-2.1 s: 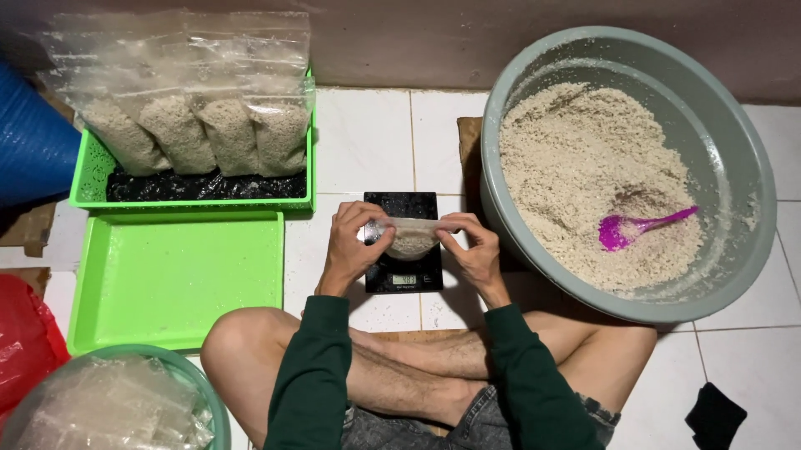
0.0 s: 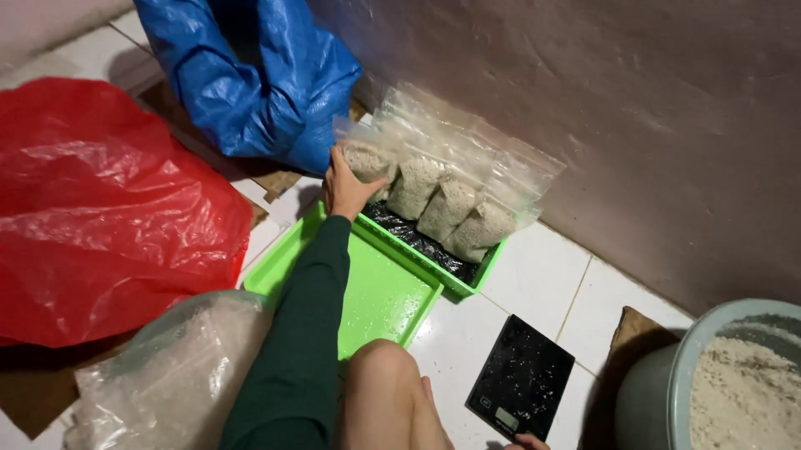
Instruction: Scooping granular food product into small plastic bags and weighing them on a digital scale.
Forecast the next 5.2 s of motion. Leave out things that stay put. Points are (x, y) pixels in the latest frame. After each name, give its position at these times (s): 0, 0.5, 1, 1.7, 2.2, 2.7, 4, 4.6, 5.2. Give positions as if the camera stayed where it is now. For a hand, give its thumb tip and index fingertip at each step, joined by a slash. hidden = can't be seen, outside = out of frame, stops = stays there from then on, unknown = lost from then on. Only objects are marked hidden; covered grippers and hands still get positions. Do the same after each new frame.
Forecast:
filled clear plastic bag of grains: (365, 160) (371, 165) (378, 172) stops
small clear plastic zip bag: hidden hidden hidden (230, 370) (370, 294) (613, 407) (609, 398) (613, 390) (601, 390)
left hand: (383, 182)/(340, 147) (383, 193)/(342, 150) (368, 307)/(352, 269) (264, 351)/(194, 330) (396, 343)/(378, 258) outside/(660, 374) (607, 442)/(636, 372) (599, 440)/(626, 336) (584, 421)/(595, 354)

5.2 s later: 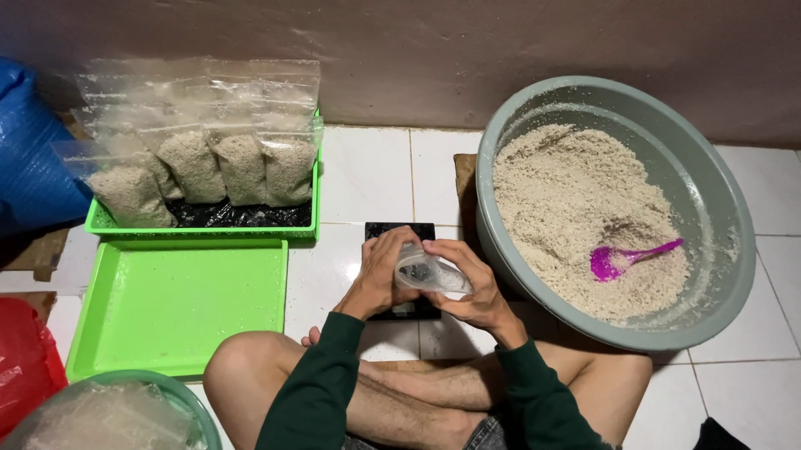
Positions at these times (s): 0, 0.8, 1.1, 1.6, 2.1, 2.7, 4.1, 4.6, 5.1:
small clear plastic zip bag: (428, 273) (436, 275) (435, 282) (434, 287) (436, 280) (451, 263) (429, 280) (473, 305) (654, 259)
left hand: (432, 304)/(421, 243) (392, 235)/(406, 235) (397, 245)/(406, 249) (396, 237)/(403, 242) (397, 235)/(406, 234) (410, 254)/(407, 259) (444, 322)/(438, 238) (500, 341)/(490, 259) (663, 295)/(660, 203)
right hand: (420, 293)/(427, 247) (426, 313)/(445, 250) (433, 320)/(438, 261) (428, 325)/(437, 266) (432, 317)/(438, 263) (444, 298)/(467, 242) (412, 322)/(422, 268) (463, 346)/(482, 275) (679, 266)/(676, 240)

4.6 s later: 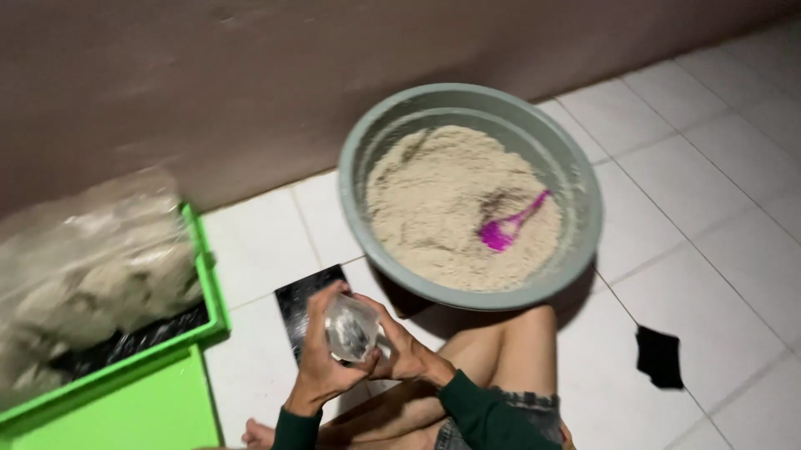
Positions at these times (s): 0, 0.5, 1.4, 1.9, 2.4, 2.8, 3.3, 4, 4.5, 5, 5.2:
small clear plastic zip bag: (352, 329) (472, 218) (462, 206) (457, 205) (454, 208) (445, 205) (451, 206) (448, 203) stops
purple plastic scoop: (506, 229) (506, 229) (522, 209) (518, 190) (523, 233) (526, 195) (486, 175) (477, 173) (472, 174) (489, 153) (538, 149)
left hand: (383, 350)/(342, 282) (498, 243)/(450, 173) (489, 235)/(438, 173) (487, 232)/(427, 171) (482, 233)/(427, 172) (472, 225)/(416, 171) stops
right hand: (364, 368)/(355, 295) (514, 207)/(502, 188) (549, 178)/(549, 183) (541, 182)/(546, 193) (546, 228)/(555, 236) (568, 199)/(562, 209) (531, 177)/(518, 181) (515, 183)/(514, 180) (514, 181)/(516, 180) (542, 164)/(536, 160) (566, 146)/(566, 148)

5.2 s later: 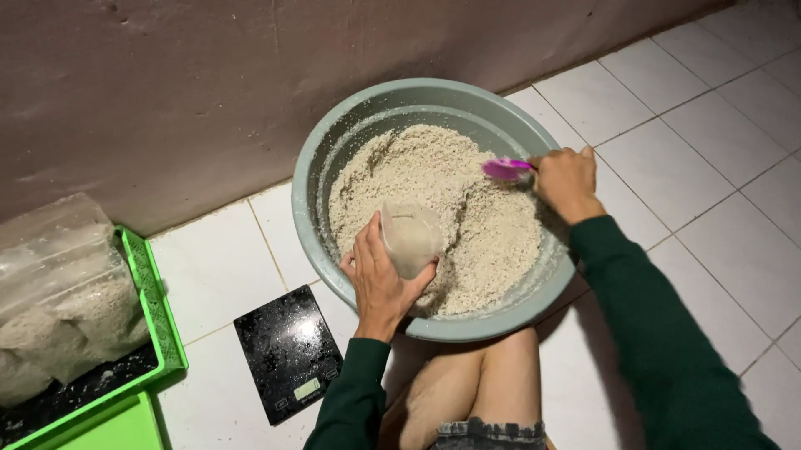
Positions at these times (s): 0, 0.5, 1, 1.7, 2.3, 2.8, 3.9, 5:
purple plastic scoop: (508, 169) (490, 224) (496, 238) (461, 208) (446, 207) (440, 212) (514, 177) (503, 235)
right hand: (536, 169)/(537, 170) (503, 224)/(515, 223) (524, 238)/(524, 247) (500, 215)/(491, 221) (482, 224)/(481, 219) (480, 225)/(481, 223) (535, 179)/(542, 182) (526, 232)/(527, 244)

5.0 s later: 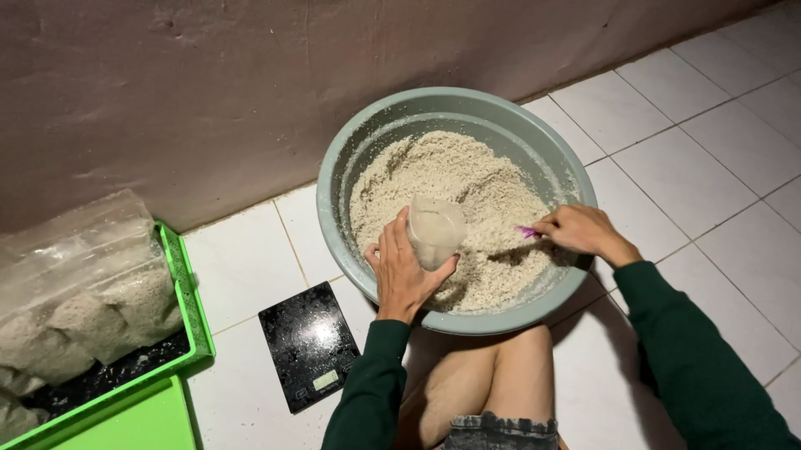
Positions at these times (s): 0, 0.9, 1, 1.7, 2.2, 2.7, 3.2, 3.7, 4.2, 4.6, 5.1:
purple plastic scoop: (518, 233) (475, 205) (474, 207) (461, 200) (455, 204) (483, 182) (515, 189) (507, 232) (511, 209) (485, 193) (466, 197)
right hand: (541, 229)/(542, 241) (512, 215)/(502, 216) (508, 216)/(500, 214) (500, 217)/(496, 214) (501, 215)/(501, 212) (534, 201)/(536, 195) (536, 187)/(541, 196) (525, 231)/(533, 236) (546, 219)/(541, 226) (523, 207)/(517, 211) (503, 219)/(504, 213)

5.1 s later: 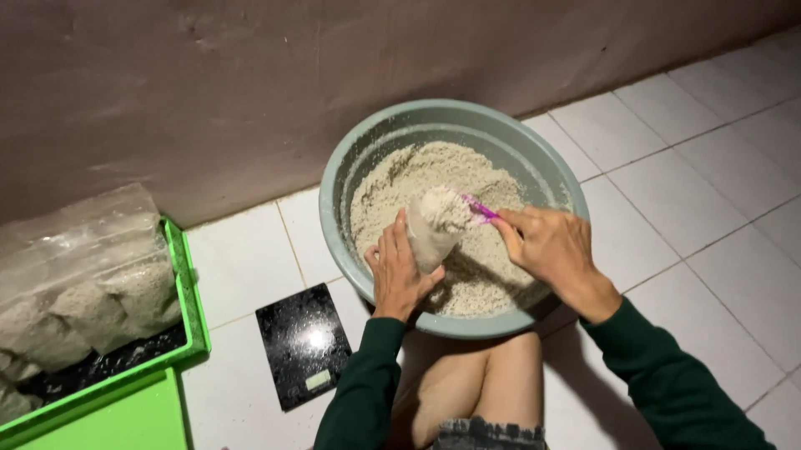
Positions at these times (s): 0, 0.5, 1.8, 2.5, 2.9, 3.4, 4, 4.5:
purple plastic scoop: (466, 206) (462, 211) (494, 214) (499, 247) (501, 222) (471, 217) (462, 217) (453, 220)
right hand: (500, 228)/(501, 222) (498, 228)/(498, 227) (518, 215)/(520, 222) (520, 247)/(524, 252) (537, 229)/(535, 241) (507, 227)/(505, 236) (494, 227)/(500, 227) (491, 226)/(498, 225)

